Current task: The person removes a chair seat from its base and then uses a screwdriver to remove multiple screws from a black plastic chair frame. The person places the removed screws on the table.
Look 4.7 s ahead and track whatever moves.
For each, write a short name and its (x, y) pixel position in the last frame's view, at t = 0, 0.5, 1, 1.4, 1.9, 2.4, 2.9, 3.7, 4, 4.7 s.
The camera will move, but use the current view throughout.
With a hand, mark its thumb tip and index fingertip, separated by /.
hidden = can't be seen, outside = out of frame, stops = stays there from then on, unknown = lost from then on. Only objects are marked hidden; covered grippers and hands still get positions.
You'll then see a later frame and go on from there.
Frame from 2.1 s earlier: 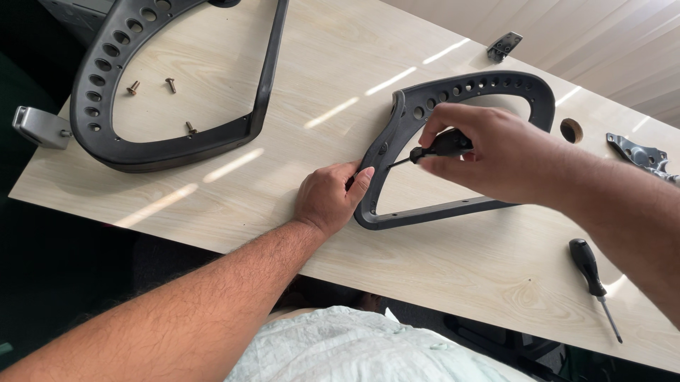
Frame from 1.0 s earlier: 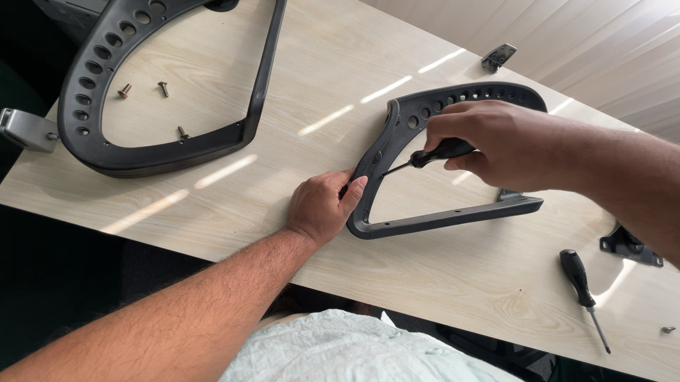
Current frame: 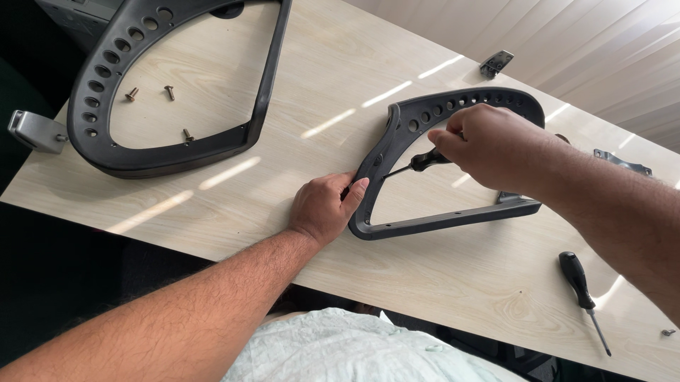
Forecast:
black-handled screwdriver: (427, 160) (426, 162) (423, 164) (422, 164) (427, 159) (400, 172) (419, 164) (429, 141) stops
black plastic armrest frame: (403, 135) (399, 135) (399, 137) (401, 136) (402, 136) (398, 129) (401, 134) (391, 154) stops
left hand: (367, 179)/(358, 182) (364, 180)/(355, 184) (365, 179)/(355, 187) (366, 179)/(358, 181) (367, 179)/(359, 186) (369, 179)/(358, 185) (368, 179)/(357, 186) (415, 166)/(420, 155) (418, 158)/(426, 142) (432, 130)/(433, 130)
right hand: (428, 135)/(449, 151) (437, 167)/(450, 158) (433, 160)/(432, 140) (420, 159)/(438, 157) (435, 167)/(436, 157) (403, 176)/(430, 182) (435, 176)/(417, 161) (417, 158)/(428, 143) (427, 120)/(454, 126) (425, 115)/(452, 117)

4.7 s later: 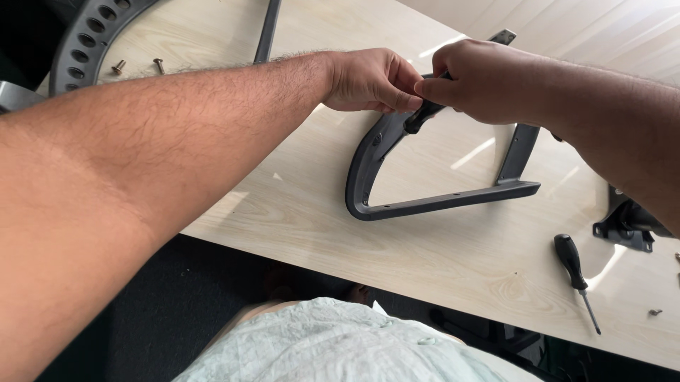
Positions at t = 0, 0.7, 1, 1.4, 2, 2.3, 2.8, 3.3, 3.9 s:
left hand: (429, 104)/(430, 107) (413, 121)/(426, 118) (418, 121)/(428, 117) (415, 114)/(433, 114) (416, 130)/(422, 119) (421, 130)/(423, 114) (416, 125)/(428, 122) (414, 142)/(423, 132) (371, 130)/(364, 134)
right hand: (422, 90)/(449, 94) (414, 104)/(439, 103) (413, 99)/(438, 97) (411, 106)/(433, 100) (414, 118)/(427, 99) (426, 90)/(458, 114) (436, 117)/(423, 99) (418, 107)/(443, 115) (420, 129)/(410, 118)

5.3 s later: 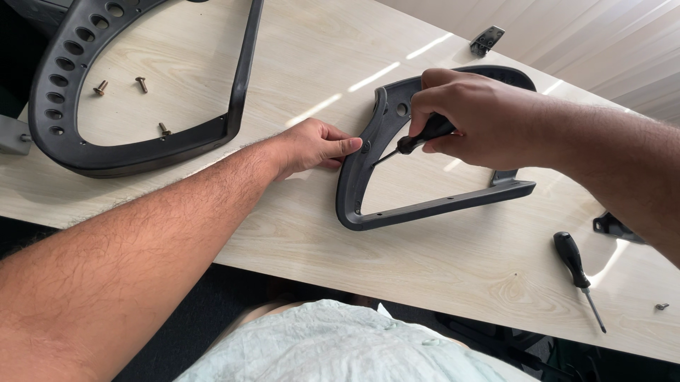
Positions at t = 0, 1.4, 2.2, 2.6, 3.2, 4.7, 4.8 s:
right hand: (421, 154)/(420, 133) (426, 135)/(458, 149) (423, 140)/(445, 135) (400, 116)/(451, 148) (418, 147)/(406, 125) (410, 127)/(433, 111) (424, 121)/(457, 134)

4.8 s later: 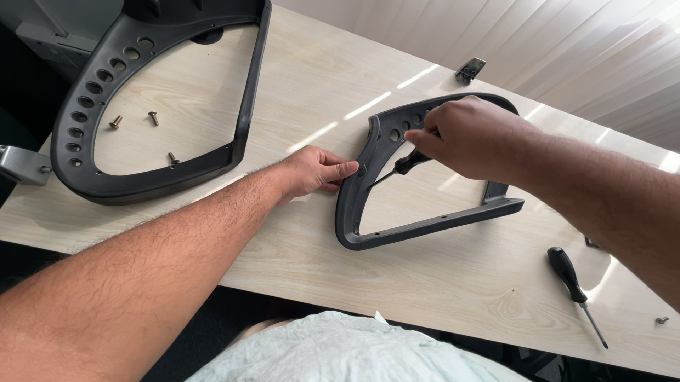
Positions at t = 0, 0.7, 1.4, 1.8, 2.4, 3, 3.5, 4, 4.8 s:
right hand: (413, 145)/(445, 157) (421, 158)/(443, 155) (410, 164)/(421, 150) (412, 160)/(429, 138) (427, 149)/(452, 156) (409, 156)/(426, 147) (421, 157)/(427, 144) (417, 158)/(421, 143) (428, 168)/(419, 149)

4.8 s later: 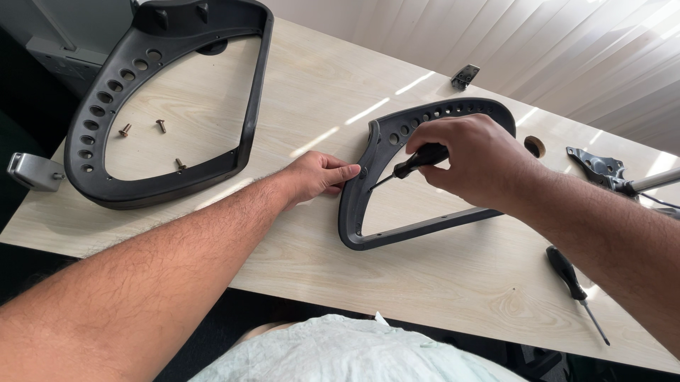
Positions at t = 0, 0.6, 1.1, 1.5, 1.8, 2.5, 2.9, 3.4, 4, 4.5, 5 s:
black-handled screwdriver: (410, 164) (404, 166) (441, 156) (454, 169) (455, 170) (461, 179) (468, 180) (469, 187) (454, 184) (472, 198) (480, 200)
black plastic armrest frame: (383, 148) (383, 148) (388, 146) (388, 146) (388, 146) (388, 147) (389, 147) (389, 147) (396, 142) (406, 146) (463, 152)
right hand: (424, 171)/(416, 153) (405, 178)/(404, 154) (440, 161)/(448, 139) (454, 172)/(461, 153) (456, 173)/(463, 155) (461, 184)/(468, 164) (469, 181)/(476, 162) (481, 186)/(492, 174) (493, 196)/(484, 197) (512, 212)/(503, 209) (522, 215)/(512, 212)

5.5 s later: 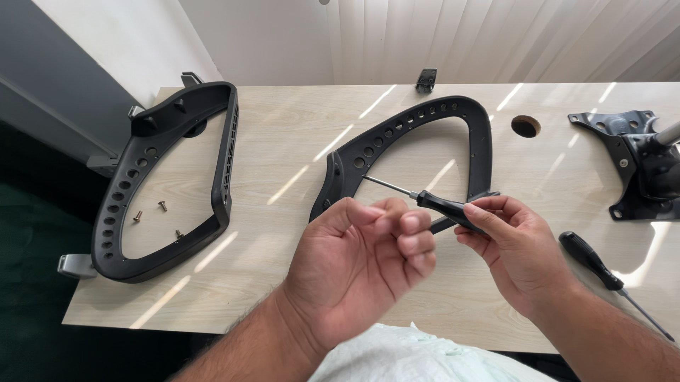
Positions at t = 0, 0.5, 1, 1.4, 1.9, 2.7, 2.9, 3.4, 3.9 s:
black-handled screwdriver: (433, 203) (370, 176) (397, 184) (420, 190) (449, 198) (461, 200) (466, 195) (473, 192) (475, 192)
small silver screw: hidden (393, 238) (411, 212) (388, 212) (353, 221) hidden hidden hidden hidden
left hand: (380, 209)/(375, 228) (320, 135)/(457, 129) (279, 109)/(478, 79) (238, 88)/(475, 39) (327, 111)/(383, 129) (382, 214)/(386, 216) (405, 209)/(390, 216) (388, 193)/(393, 193) (400, 190)/(389, 197)
right hand: (474, 206)/(472, 205) (481, 204)/(473, 204) (471, 208)/(459, 203) (476, 201)/(469, 198) (490, 205)/(488, 204) (502, 206)/(500, 206) (509, 203)/(510, 203) (515, 199)/(516, 199) (518, 200)/(519, 200)

